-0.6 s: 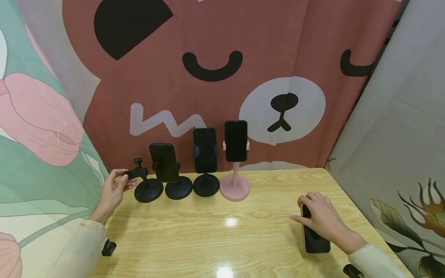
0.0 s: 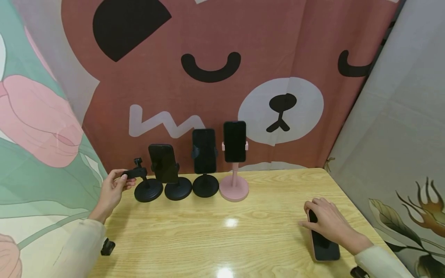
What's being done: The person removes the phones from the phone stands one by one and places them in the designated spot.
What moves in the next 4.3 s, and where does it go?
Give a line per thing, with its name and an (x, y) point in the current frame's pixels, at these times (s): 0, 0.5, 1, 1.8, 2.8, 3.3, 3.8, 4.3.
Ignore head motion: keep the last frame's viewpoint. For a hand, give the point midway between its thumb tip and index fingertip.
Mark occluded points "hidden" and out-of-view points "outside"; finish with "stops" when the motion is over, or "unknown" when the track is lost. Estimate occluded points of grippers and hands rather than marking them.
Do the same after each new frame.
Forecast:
phone in pink case: (323, 236) (325, 239) (326, 241) (330, 247) (336, 248) stops
right hand: (305, 221) (307, 223) (307, 224) (305, 231) (310, 232) (313, 232) stops

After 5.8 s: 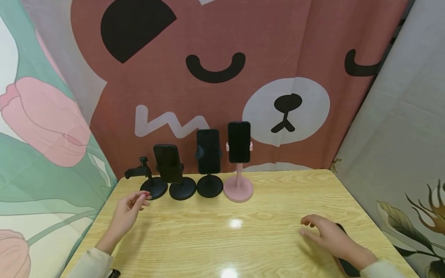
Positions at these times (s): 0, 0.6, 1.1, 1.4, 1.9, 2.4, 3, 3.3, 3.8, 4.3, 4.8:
left hand: (149, 194) (156, 199) (161, 199) (162, 200) (164, 200) (160, 192) (157, 181) (157, 178) (156, 172) (156, 166) (157, 161)
right hand: (301, 228) (283, 233) (264, 241) (252, 246) (235, 245) (220, 230) (205, 210) (200, 203) (190, 191) (185, 174) (182, 166)

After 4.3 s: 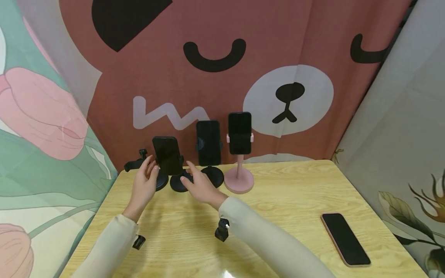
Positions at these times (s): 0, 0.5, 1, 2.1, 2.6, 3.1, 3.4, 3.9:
black clamp phone stand: (181, 177) (181, 177) (179, 178) (177, 180) (179, 186) (182, 192) (188, 194) (197, 201)
black phone: (168, 155) (168, 155) (168, 155) (169, 153) (170, 154) (175, 158) (181, 162) (192, 167)
left hand: (156, 159) (156, 155) (157, 155) (156, 154) (158, 154) (163, 159) (168, 164) (179, 170)
right hand: (185, 168) (182, 159) (181, 157) (184, 155) (186, 155) (193, 160) (199, 163) (211, 168)

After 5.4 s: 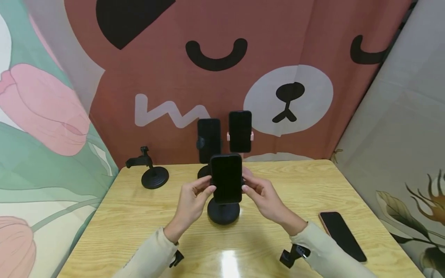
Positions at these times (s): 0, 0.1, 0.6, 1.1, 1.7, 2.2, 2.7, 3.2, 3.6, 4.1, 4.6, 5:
left hand: (215, 182) (216, 183) (219, 187) stops
right hand: (240, 180) (241, 180) (242, 183) (243, 185) (245, 181) (250, 168) (237, 168) (217, 173) (212, 174) (212, 173) stops

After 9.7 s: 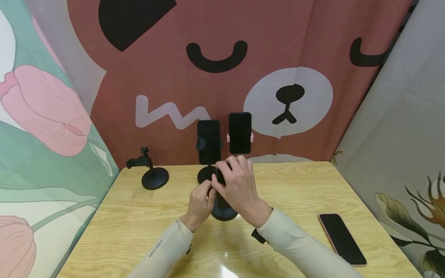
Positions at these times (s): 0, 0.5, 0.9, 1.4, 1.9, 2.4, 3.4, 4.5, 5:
black clamp phone stand: (224, 210) (224, 212) (224, 212) (224, 212) (223, 212) (223, 213) (223, 216) (221, 206) (223, 201)
black phone: (227, 187) (227, 188) (227, 188) (226, 190) (226, 190) (225, 192) (224, 200) (235, 204) (242, 203)
right hand: (216, 171) (216, 173) (216, 176) (216, 178) (214, 180) (213, 184) (211, 195) (221, 196) (231, 193)

